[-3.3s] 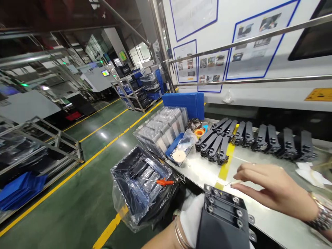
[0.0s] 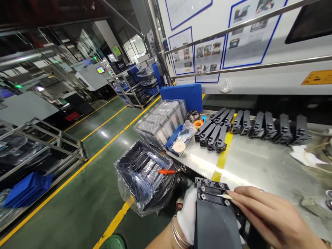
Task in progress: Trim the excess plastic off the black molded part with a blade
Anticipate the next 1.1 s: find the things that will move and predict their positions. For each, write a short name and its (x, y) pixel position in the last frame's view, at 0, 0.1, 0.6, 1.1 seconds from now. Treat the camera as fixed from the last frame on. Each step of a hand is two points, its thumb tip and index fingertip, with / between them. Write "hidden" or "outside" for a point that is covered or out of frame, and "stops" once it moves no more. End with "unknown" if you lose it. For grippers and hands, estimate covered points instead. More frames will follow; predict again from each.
black molded plastic part: (215, 216) (214, 215) (209, 209) (204, 203)
small thin trimming blade: (225, 196) (223, 190) (215, 182) (228, 179)
right hand: (241, 202)/(227, 198) (238, 195)/(226, 194) (232, 200)/(221, 191) (237, 193)/(225, 182)

